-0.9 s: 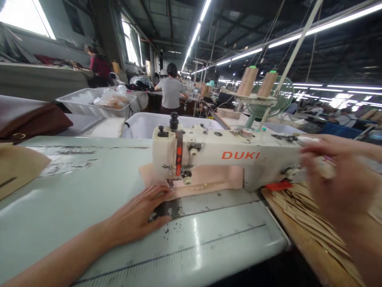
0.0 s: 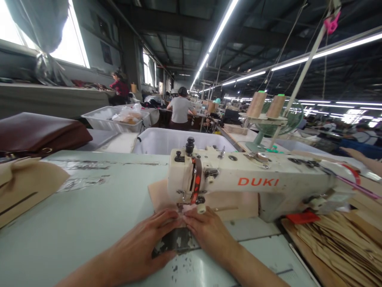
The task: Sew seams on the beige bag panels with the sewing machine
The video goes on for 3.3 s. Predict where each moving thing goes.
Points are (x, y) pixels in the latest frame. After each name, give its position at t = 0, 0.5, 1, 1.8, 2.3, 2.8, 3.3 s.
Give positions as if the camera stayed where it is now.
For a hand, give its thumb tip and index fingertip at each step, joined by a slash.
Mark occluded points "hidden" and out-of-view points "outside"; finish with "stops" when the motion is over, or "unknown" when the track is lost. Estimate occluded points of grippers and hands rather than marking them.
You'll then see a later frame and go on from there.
beige fabric panel with zipper: (214, 204) (211, 202) (210, 201) (225, 219) outside outside outside
left hand: (171, 251)/(187, 220) (169, 245)/(185, 217) (176, 252)/(189, 217) outside/(174, 281) unknown
right hand: (187, 225)/(182, 219) (187, 223)/(180, 216) (188, 219)/(182, 216) (233, 251)/(228, 242) outside outside outside

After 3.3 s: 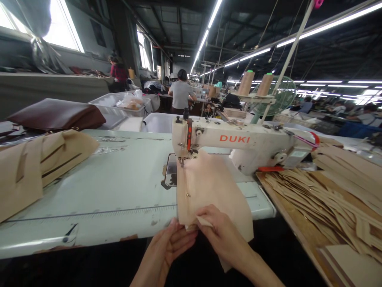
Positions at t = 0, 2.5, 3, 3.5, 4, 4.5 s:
beige fabric panel with zipper: (212, 195) (204, 173) (205, 175) (206, 181) (207, 185) (205, 179)
left hand: (180, 220)/(188, 224) (180, 188)/(187, 169) (176, 185)/(184, 169) (179, 204)/(189, 187) (182, 209)/(191, 184) unknown

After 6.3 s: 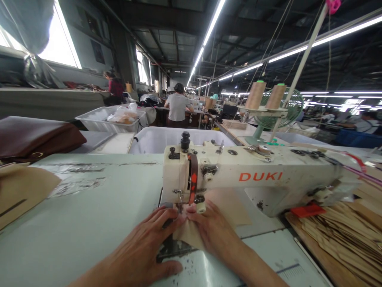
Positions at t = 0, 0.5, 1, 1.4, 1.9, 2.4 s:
beige fabric panel with zipper: (210, 212) (211, 213) (205, 254) (219, 257) (222, 245) (222, 247)
left hand: (179, 268)/(186, 219) (180, 267)/(188, 218) (173, 243)/(181, 226) (175, 251)/(184, 222) (171, 252)/(179, 217) (171, 248)/(180, 215)

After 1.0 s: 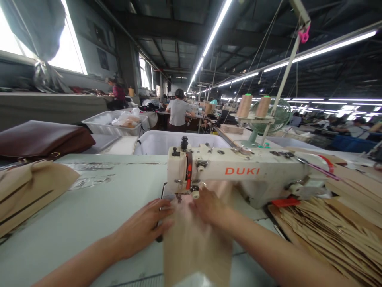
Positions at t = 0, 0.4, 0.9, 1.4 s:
beige fabric panel with zipper: (198, 231) (210, 235) (213, 226) (212, 228)
left hand: (173, 222)/(179, 211) (175, 230)/(182, 209) (171, 232)/(179, 205) (171, 229)/(179, 203)

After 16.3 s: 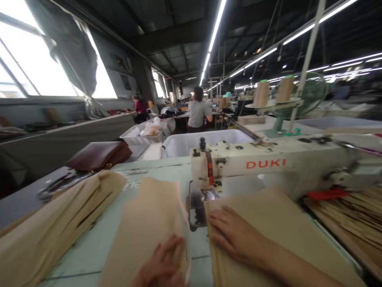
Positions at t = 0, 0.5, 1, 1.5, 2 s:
beige fabric panel with zipper: (266, 239) (274, 239) (278, 235) (272, 244) (275, 247)
beige fabric panel with slit: (149, 238) (186, 245) (193, 240) (190, 256) (188, 258)
left hand: (170, 270)/(180, 264) (197, 232)/(197, 210) (204, 212)/(206, 206) (207, 232)/(208, 212) (205, 237)/(211, 219)
right hand: (216, 241)/(208, 223) (219, 242)/(209, 225) (224, 251)/(208, 232) (222, 247)/(207, 226) (223, 244)/(209, 229)

